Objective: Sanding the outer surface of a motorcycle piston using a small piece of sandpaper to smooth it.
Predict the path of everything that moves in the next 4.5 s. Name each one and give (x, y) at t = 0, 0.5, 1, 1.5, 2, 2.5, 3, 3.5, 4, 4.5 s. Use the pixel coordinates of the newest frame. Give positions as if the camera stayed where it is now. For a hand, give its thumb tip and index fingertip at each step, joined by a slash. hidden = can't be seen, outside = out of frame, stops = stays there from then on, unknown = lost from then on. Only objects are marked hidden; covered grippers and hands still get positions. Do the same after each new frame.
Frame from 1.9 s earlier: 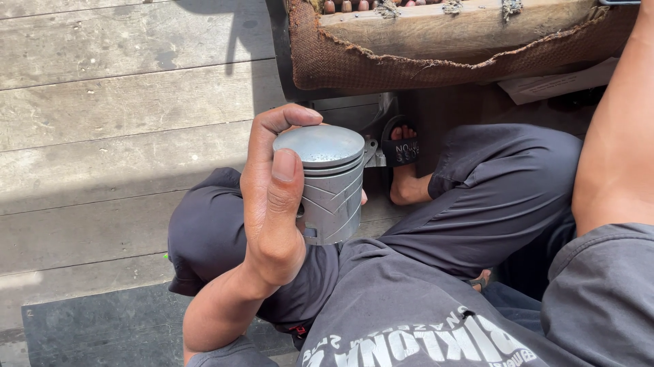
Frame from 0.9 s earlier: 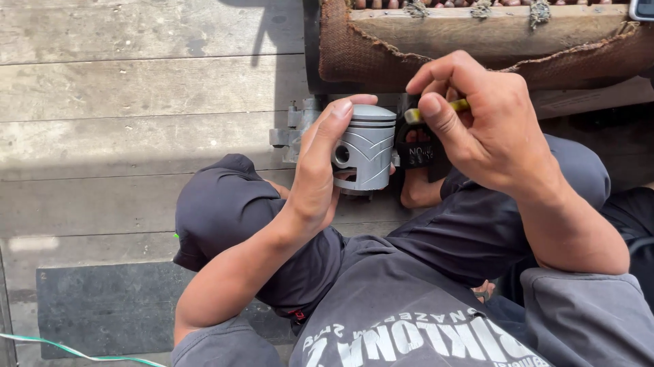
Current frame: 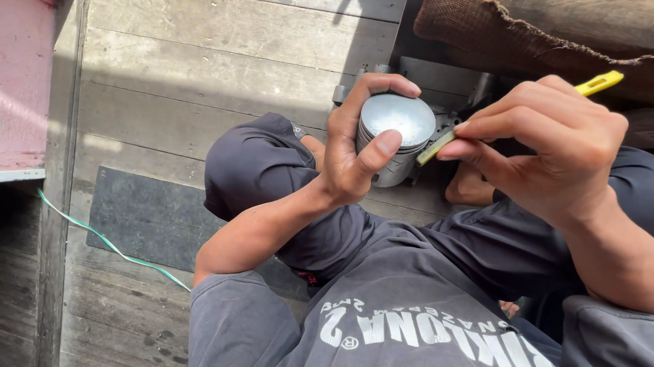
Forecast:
silver motorcycle piston: (395, 138) (396, 148) (401, 142) (410, 135) (413, 128) (430, 133) (433, 105) (439, 112) (419, 133) (402, 141)
yellow-handled small brush: (521, 116) (524, 132) (524, 133) (529, 129) (534, 131) (554, 125) (551, 115) (549, 122) (492, 160) (499, 143)
left hand: (390, 144)/(410, 92) (389, 174)/(405, 108) (394, 163)/(411, 99) (415, 158)/(417, 88) (434, 146)/(420, 71) (399, 136)/(439, 58) (407, 104)/(444, 59) (407, 103)/(451, 75) (402, 143)/(424, 89) (385, 147)/(406, 94)
right hand: (435, 154)/(462, 144) (419, 180)/(444, 166) (425, 173)/(460, 163) (443, 166)/(482, 151) (446, 164)/(486, 150) (468, 148)/(504, 139) (485, 126)/(515, 118) (492, 124)/(526, 106) (464, 146)/(478, 147) (456, 140)/(459, 134)

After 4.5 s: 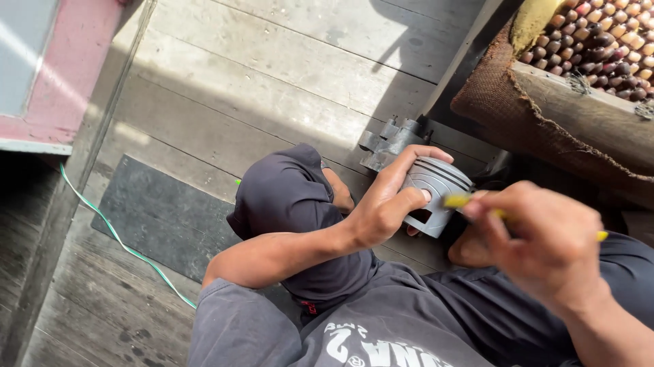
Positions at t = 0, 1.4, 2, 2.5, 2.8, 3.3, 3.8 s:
silver motorcycle piston: (434, 197) (382, 129) (416, 134) (407, 134) (419, 136) (452, 185) (445, 207)
yellow-handled small brush: (521, 217) (521, 194) (528, 208) (530, 201) (607, 188) (573, 212) (524, 240)
left hand: (419, 198)/(445, 157) (339, 124)/(422, 134) (368, 133)/(475, 135) (366, 140)/(432, 118) (403, 144)/(433, 83) (454, 232)/(461, 132) (452, 230)/(465, 166)
right hand: (481, 206)/(486, 201) (489, 189)/(501, 182) (486, 205)/(494, 191) (499, 196)/(516, 176) (581, 184)/(589, 160) (532, 207)/(549, 193) (491, 237)/(487, 224)

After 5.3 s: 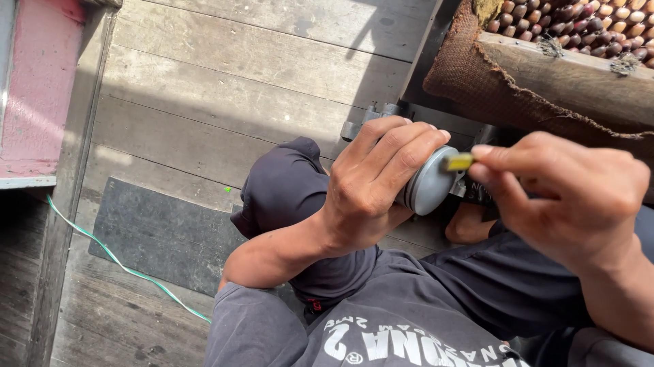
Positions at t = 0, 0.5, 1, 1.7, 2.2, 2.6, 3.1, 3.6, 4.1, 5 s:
silver motorcycle piston: (426, 180) (421, 170) (421, 165) (409, 165) (408, 169) (410, 174) (409, 172) (415, 168) (422, 165) (423, 158)
yellow-handled small brush: (521, 170) (512, 191) (500, 199) (492, 199) (497, 192) (494, 211) (497, 204) (506, 193) (525, 160) (507, 193)
left hand: (423, 187)/(443, 135) (432, 183)/(438, 126) (435, 180)/(432, 119) (400, 119)/(445, 122) (395, 125)/(446, 127) (400, 132)/(447, 133) (399, 130)/(443, 129) (416, 143)/(434, 119) (400, 140)/(437, 106) (394, 128)/(433, 102)
right hand: (471, 176)/(475, 176) (457, 195)/(455, 184) (453, 196)/(450, 187) (452, 189)/(452, 184) (460, 184)/(458, 180) (450, 205)/(446, 198) (460, 195)/(454, 187) (464, 183)/(458, 173) (483, 153)/(487, 151) (464, 181)/(462, 173)

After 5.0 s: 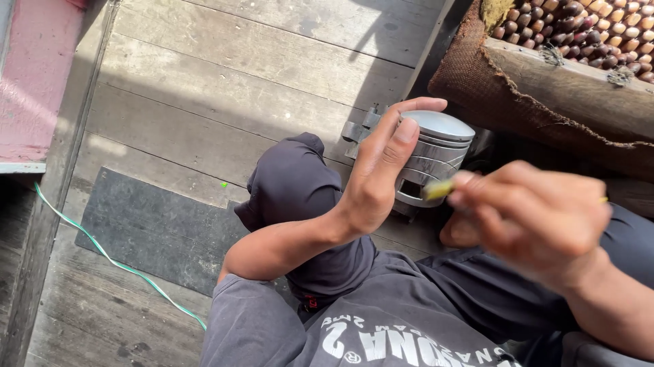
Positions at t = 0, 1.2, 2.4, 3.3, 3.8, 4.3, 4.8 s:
silver motorcycle piston: (431, 158) (431, 160) (429, 161) (427, 153) (404, 144) (385, 151) (389, 158)
yellow-handled small brush: (511, 195) (492, 213) (491, 212) (517, 185) (504, 169) (497, 188) (494, 199)
left hand: (405, 127)/(442, 104) (406, 128)/(442, 107) (404, 130)/(440, 108) (406, 125)/(436, 101) (415, 145)/(425, 99) (420, 203)/(375, 102) (383, 187)/(398, 107)
right hand: (468, 183)/(468, 175) (451, 210)/(449, 195) (448, 210)/(445, 197) (461, 190)/(463, 175) (469, 166)/(476, 154) (456, 182)/(460, 175) (454, 185)/(458, 178)

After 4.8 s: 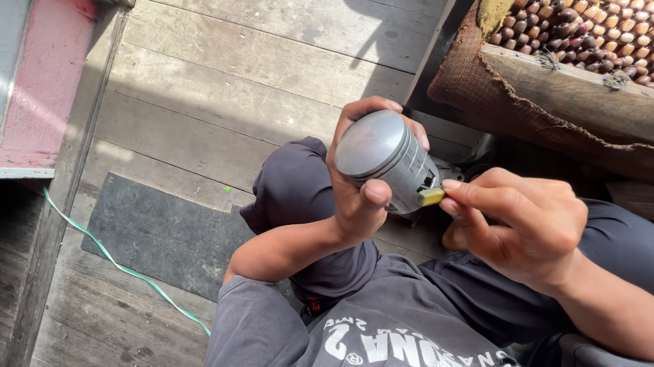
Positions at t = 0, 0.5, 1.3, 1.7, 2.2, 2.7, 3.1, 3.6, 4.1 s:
silver motorcycle piston: (386, 160) (407, 163) (418, 174) (417, 172) (416, 172) (417, 164) (417, 165) (414, 168) (417, 174)
yellow-handled small brush: (490, 200) (491, 191) (498, 206) (517, 167) (538, 159) (518, 177) (529, 172) (534, 167) (537, 164)
left hand: (380, 188)/(395, 110) (373, 111)/(431, 122) (403, 134)/(439, 137) (404, 134)/(438, 137) (412, 142)/(437, 137) (425, 160)/(432, 133) (424, 158)/(432, 134) (417, 151)/(431, 134) (410, 143)/(437, 141)
right hand: (452, 186)/(455, 179) (452, 183)/(451, 175) (447, 211)/(450, 187) (462, 179)/(462, 169) (468, 180)/(469, 173) (453, 208)/(458, 194) (461, 191)/(470, 189) (459, 192)/(473, 182) (468, 182)/(476, 179)

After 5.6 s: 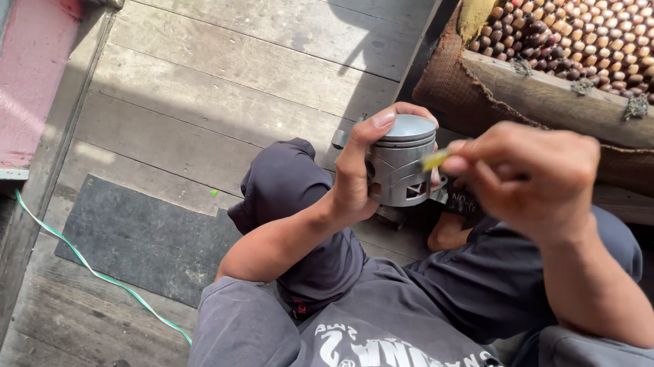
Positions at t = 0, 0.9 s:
silver motorcycle piston: (401, 160) (461, 178)
yellow-handled small brush: (496, 163) (548, 191)
left hand: (381, 115)/(429, 117) (453, 122)/(503, 142)
right hand: (441, 166)/(454, 165) (520, 170)/(537, 175)

